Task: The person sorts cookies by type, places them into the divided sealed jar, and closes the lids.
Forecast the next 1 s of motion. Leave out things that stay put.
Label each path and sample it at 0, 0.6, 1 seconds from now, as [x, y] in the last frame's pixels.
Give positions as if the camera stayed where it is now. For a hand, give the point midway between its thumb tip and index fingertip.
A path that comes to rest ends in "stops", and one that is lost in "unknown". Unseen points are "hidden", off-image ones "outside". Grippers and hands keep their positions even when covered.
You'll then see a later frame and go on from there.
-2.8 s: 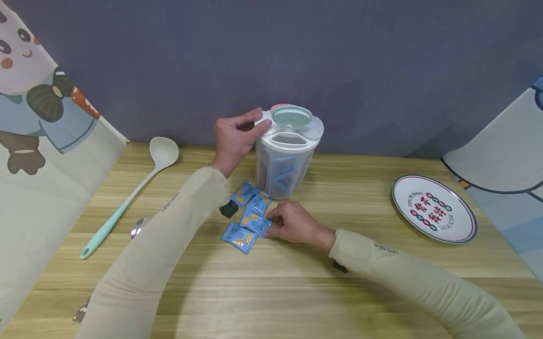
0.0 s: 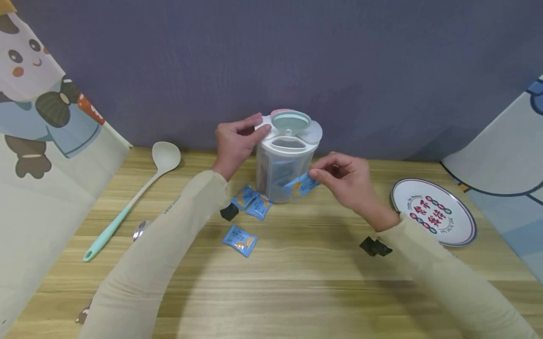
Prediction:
blue cookie packet: [303, 184] [306, 148] [302, 138]
right hand: [316, 171] [324, 130] [321, 120]

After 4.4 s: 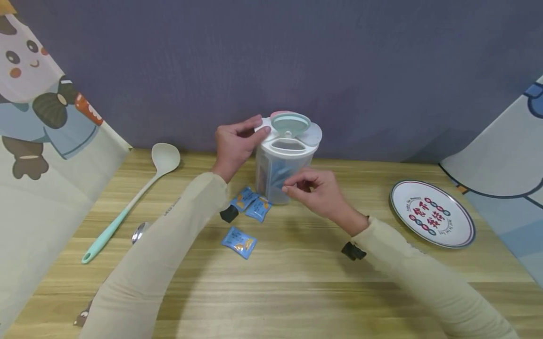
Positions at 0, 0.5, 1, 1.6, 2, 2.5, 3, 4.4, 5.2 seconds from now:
blue cookie packet: [258, 209] [258, 209] [258, 209] [260, 212] [268, 226] [269, 228] [271, 231] [283, 203] [300, 153]
right hand: [288, 189] [273, 213] [264, 225] [264, 221] [272, 233] [274, 227] [276, 229] [296, 200] [318, 151]

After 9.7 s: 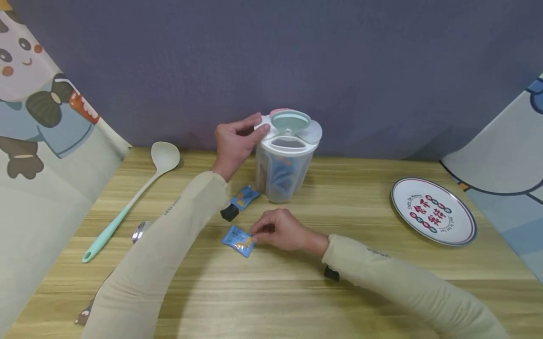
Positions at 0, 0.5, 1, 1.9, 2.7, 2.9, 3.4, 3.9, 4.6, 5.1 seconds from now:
blue cookie packet: [239, 241] [240, 242] [240, 243] [264, 231] [304, 166] [307, 154] [313, 132] [303, 137] hidden hidden
right hand: [253, 239] [249, 245] [252, 247] [278, 233] [321, 159] [328, 146] [334, 123] [318, 124] [312, 131] [304, 159]

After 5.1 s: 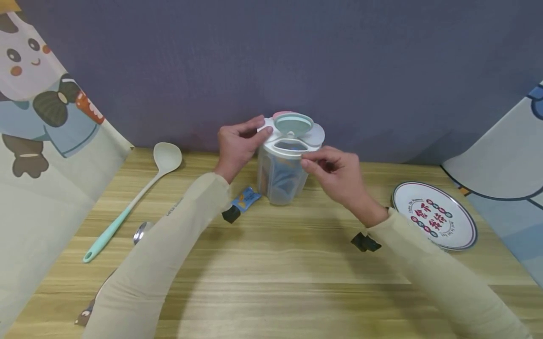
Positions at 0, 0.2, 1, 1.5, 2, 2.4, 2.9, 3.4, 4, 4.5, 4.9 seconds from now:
blue cookie packet: [247, 199] [247, 199] [247, 199] [244, 201] [245, 202] [253, 212] [267, 227] [270, 231] [270, 234] [280, 218] [289, 193]
right hand: [306, 161] [292, 177] [258, 202] [245, 205] [246, 208] [256, 218] [270, 234] [277, 226] [277, 232] [291, 215] [303, 189]

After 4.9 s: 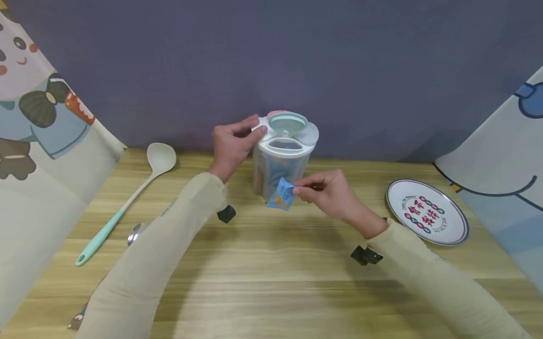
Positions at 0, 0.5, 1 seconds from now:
blue cookie packet: [282, 194] [302, 142] [296, 127]
right hand: [297, 189] [320, 141] [315, 123]

